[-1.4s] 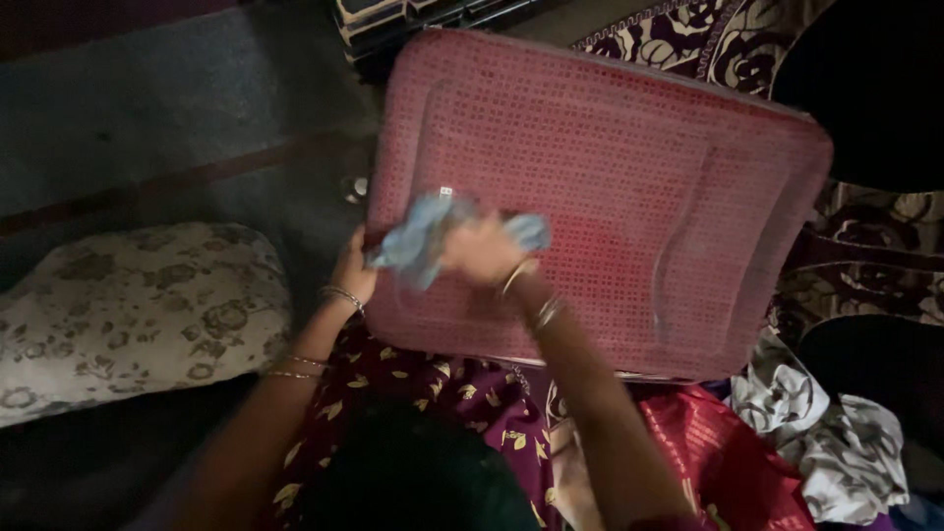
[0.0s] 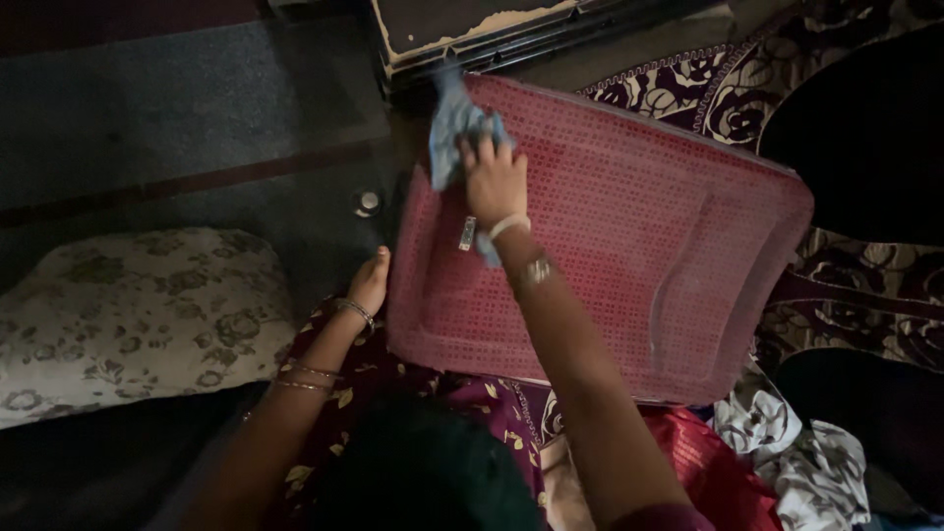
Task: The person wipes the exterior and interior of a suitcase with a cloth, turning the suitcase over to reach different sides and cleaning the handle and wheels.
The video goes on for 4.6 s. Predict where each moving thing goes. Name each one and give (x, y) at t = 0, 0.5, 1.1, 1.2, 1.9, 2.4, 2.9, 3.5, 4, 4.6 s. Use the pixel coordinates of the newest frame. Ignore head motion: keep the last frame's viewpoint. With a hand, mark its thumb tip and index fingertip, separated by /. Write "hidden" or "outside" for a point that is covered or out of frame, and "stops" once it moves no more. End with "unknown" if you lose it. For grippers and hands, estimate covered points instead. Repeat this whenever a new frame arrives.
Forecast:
red suitcase: (593, 243) (603, 235) (597, 259) (597, 265) (598, 261) (604, 239) (597, 234) (602, 237) (591, 232) (586, 243)
blue-grey cleaning cloth: (463, 140) (502, 318) (448, 320) (459, 329) (517, 379) (673, 357) (738, 208) (701, 372) (773, 223) (731, 355)
left hand: (383, 244)/(392, 252) (417, 284)/(389, 232) (418, 290)/(395, 239) (419, 292)/(394, 241) (510, 320)/(494, 273) (544, 362)/(560, 299) (535, 361)/(552, 299) stops
right hand: (472, 187)/(468, 157) (505, 350)/(507, 337) (442, 368)/(450, 347) (477, 377)/(480, 360) (486, 383)/(488, 368) (644, 356)/(664, 353) (687, 215)/(723, 207) (679, 356)/(709, 366) (744, 223)/(772, 211) (716, 330)/(738, 350)

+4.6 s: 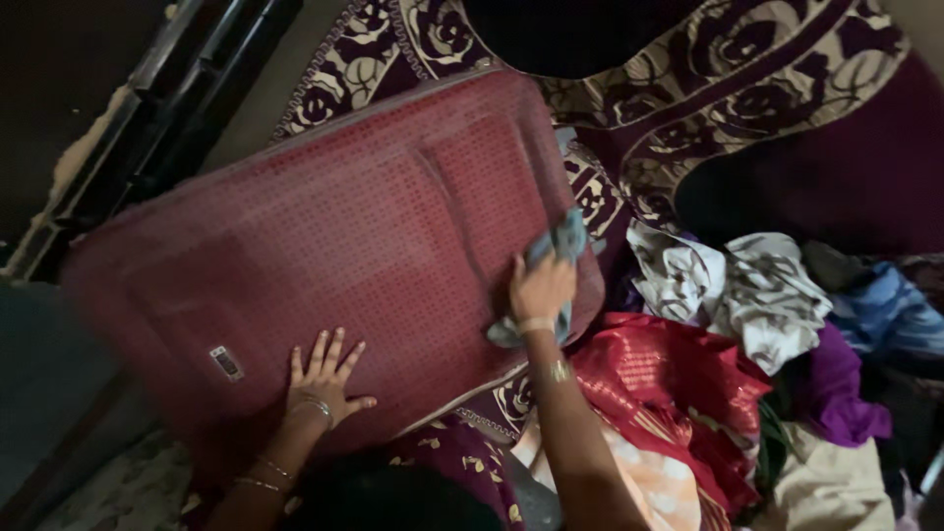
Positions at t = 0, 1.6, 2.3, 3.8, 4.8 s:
red suitcase: (347, 273) (364, 265) (365, 269) (363, 257) (373, 242)
blue-grey cleaning cloth: (549, 263) (227, 325) (390, 188) (322, 238) (126, 251)
left hand: (374, 402)/(360, 340) (384, 369)/(372, 326) (379, 387)/(367, 327) (378, 404)/(355, 352) (366, 420)/(357, 352)
right hand: (519, 252)/(555, 251) (222, 322)/(215, 311) (359, 206)/(359, 183) (325, 291)/(324, 285) (186, 240)/(195, 238)

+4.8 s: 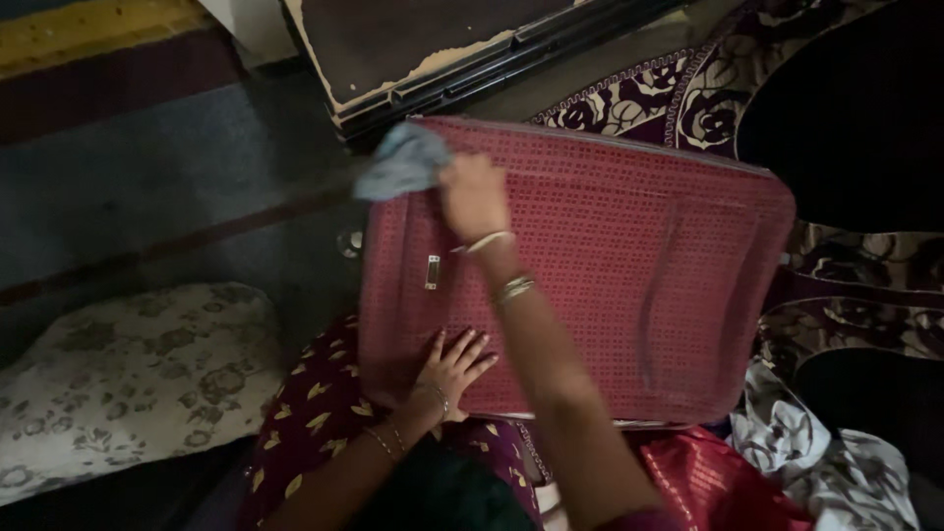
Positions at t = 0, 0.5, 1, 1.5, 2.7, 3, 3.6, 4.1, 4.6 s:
red suitcase: (568, 273) (555, 274) (561, 279) (608, 342) (637, 234) (611, 213) (601, 250) (634, 238) (639, 258)
blue-grey cleaning cloth: (404, 162) (582, 289) (708, 412) outside (541, 241) outside (383, 77) (612, 200) (920, 257)
left hand: (464, 421)/(493, 356) (451, 403)/(497, 361) (450, 395)/(496, 380) (526, 174)/(532, 99) outside outside outside outside (621, 181)/(669, 127)
right hand: (454, 183)/(457, 185) (561, 330)/(566, 315) (695, 437)/(718, 421) outside (606, 243)/(602, 240) outside (366, 84)/(421, 70) (746, 168)/(766, 156) outside

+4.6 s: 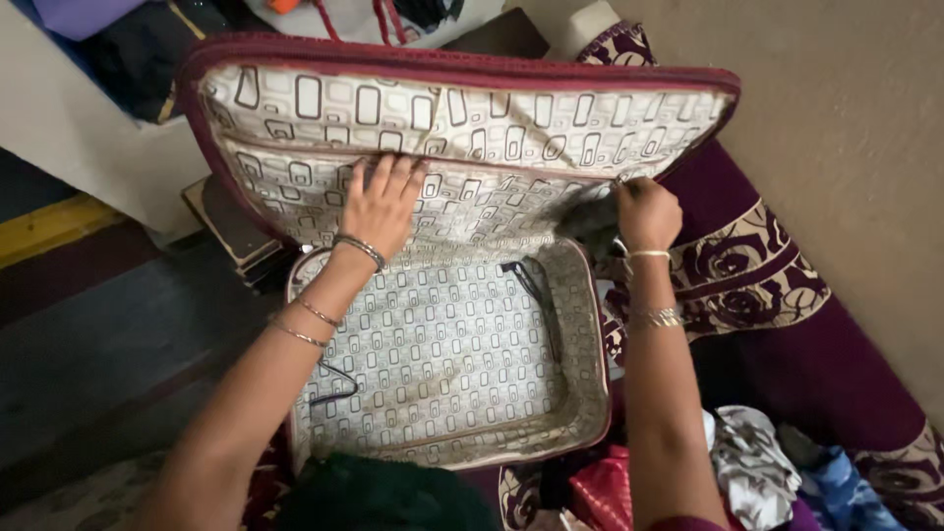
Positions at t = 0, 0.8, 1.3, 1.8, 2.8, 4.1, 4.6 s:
red suitcase: (450, 254) (447, 292) (442, 287) (451, 280) (450, 263) (455, 261) (438, 283)
blue-grey cleaning cloth: (590, 221) (495, 293) (495, 256) (592, 209) (667, 249) (572, 235) (470, 240)
left hand: (409, 202)/(418, 172) (455, 333)/(461, 300) (462, 355)/(465, 317) (395, 291)/(401, 277) (348, 248)/(341, 225) (370, 211)/(358, 211) (338, 192)/(335, 186)
right hand: (620, 184)/(631, 184) (492, 228)/(487, 214) (510, 199)/(514, 187) (621, 189)/(633, 183) (710, 257)/(717, 249) (605, 245)/(596, 242) (479, 230)/(469, 216)

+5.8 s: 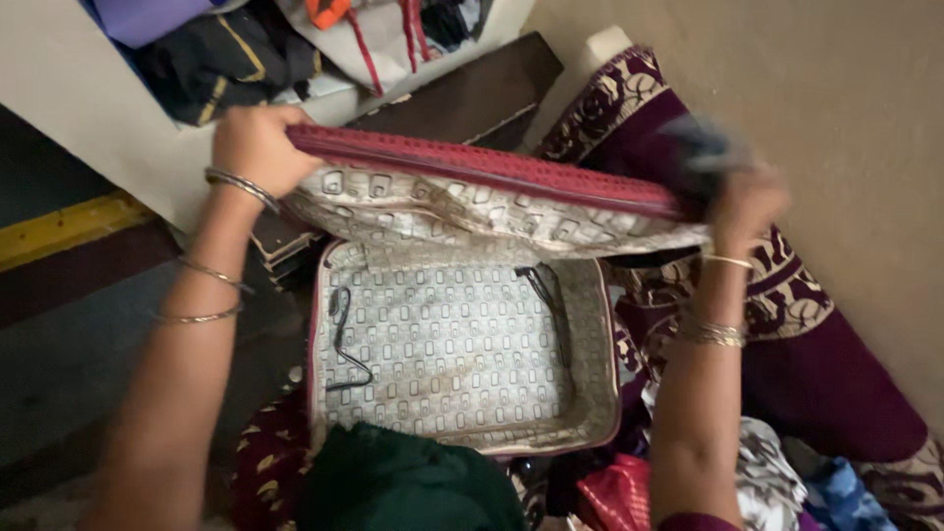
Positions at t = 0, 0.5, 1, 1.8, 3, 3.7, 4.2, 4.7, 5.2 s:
red suitcase: (472, 280) (504, 281) (479, 281) (449, 217) (495, 197) (481, 218) (478, 293) (470, 390) (466, 386)
blue-grey cleaning cloth: (702, 159) (645, 272) (623, 221) (645, 192) (663, 174) (661, 160) (678, 318) (535, 385) (469, 406)
left hand: (334, 151)/(311, 129) (338, 154)/(320, 125) (513, 284)/(516, 278) (575, 200)/(567, 154) (691, 90)/(674, 88) (291, 99)/(288, 93) (273, 209)/(240, 188) (307, 456)/(303, 417) (370, 468)/(334, 441)
right hand: (739, 153)/(733, 171) (674, 242)/(706, 222) (657, 185)/(658, 187) (663, 157)/(703, 134) (695, 116)/(707, 133) (709, 106)/(717, 111) (742, 293)/(738, 296) (558, 393)/(556, 381) (455, 437)/(472, 424)

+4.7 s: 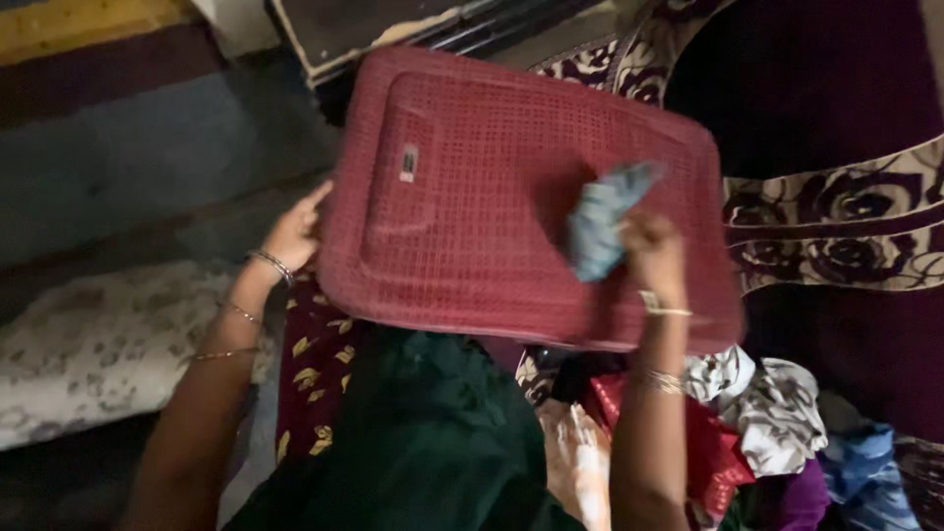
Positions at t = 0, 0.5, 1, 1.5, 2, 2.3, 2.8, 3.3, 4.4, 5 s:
blue-grey cleaning cloth: (605, 218) (513, 228) (479, 94) (452, 211) (370, 216) (406, 132) (404, 93) (615, 124) (616, 291) (681, 191)
left hand: (327, 231)/(325, 186) (394, 263)/(360, 225) (391, 266)/(362, 220) (382, 245)/(344, 212) (378, 257)/(369, 223) (387, 243)/(351, 208) (378, 242)/(343, 199) (396, 238)/(365, 197) (539, 287)/(543, 249) (555, 311)/(550, 278)
right hand: (631, 234)/(633, 221) (490, 256)/(511, 248) (461, 131)/(474, 110) (466, 215)/(460, 212) (388, 239)/(376, 226) (429, 162)/(414, 145) (394, 134)/(396, 99) (592, 137)/(609, 126) (610, 319)/(614, 306) (682, 221)/(680, 206)

